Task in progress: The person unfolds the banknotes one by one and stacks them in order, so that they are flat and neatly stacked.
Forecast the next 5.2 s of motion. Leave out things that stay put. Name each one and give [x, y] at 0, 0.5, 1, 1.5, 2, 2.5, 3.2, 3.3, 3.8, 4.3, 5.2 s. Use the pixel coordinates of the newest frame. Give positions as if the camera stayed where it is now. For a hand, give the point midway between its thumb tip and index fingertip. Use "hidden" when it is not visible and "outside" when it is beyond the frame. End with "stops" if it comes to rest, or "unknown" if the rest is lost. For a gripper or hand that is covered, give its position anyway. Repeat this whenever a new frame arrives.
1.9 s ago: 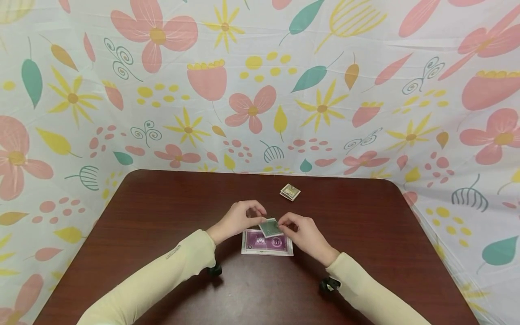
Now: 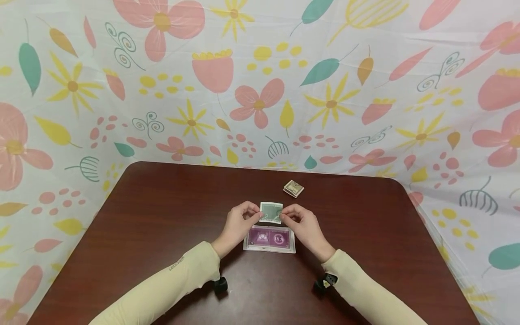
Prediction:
green banknote: [271, 213] [270, 216] [270, 217] [267, 214] [274, 214] [273, 221] [270, 236] stops
left hand: [270, 214] [270, 215] [269, 216] [266, 212] [263, 211] [263, 220] [261, 234] [261, 235] [261, 235] [262, 237] [262, 240]
right hand: [289, 216] [288, 214] [287, 214] [289, 212] [294, 212] [297, 219] [296, 235] [296, 235] [296, 236] [295, 237] [303, 216]

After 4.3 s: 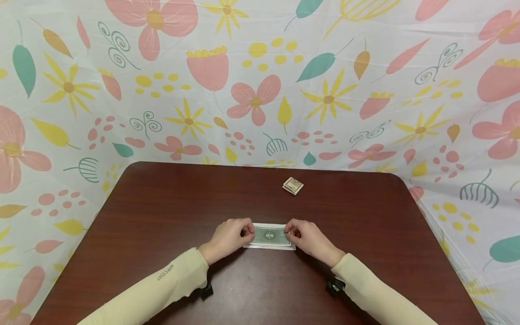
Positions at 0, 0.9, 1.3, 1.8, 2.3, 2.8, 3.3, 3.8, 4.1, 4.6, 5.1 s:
tan banknote: [292, 185] [292, 185] [292, 185] [292, 186] [293, 188] [295, 195] [295, 202] [289, 209] [284, 216] [276, 225] [274, 224]
left hand: [261, 234] [261, 238] [261, 238] [261, 238] [261, 237] [261, 238] [261, 238] [261, 237] [262, 236] [271, 226] [273, 227]
right hand: [295, 234] [303, 213] [309, 190] [307, 183] [307, 187] [311, 192] [312, 199] [307, 208] [302, 215] [294, 225] [292, 226]

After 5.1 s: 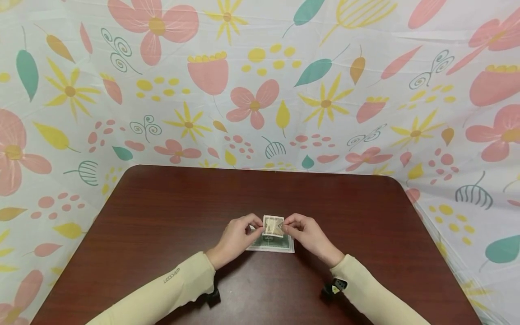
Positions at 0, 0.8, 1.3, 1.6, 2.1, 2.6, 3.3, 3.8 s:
tan banknote: [273, 226] [272, 226] [270, 227] [274, 227] [267, 229] [270, 229] [268, 235] [268, 236]
left hand: [272, 229] [270, 226] [267, 226] [264, 226] [257, 226] [261, 228] [260, 236] [261, 236]

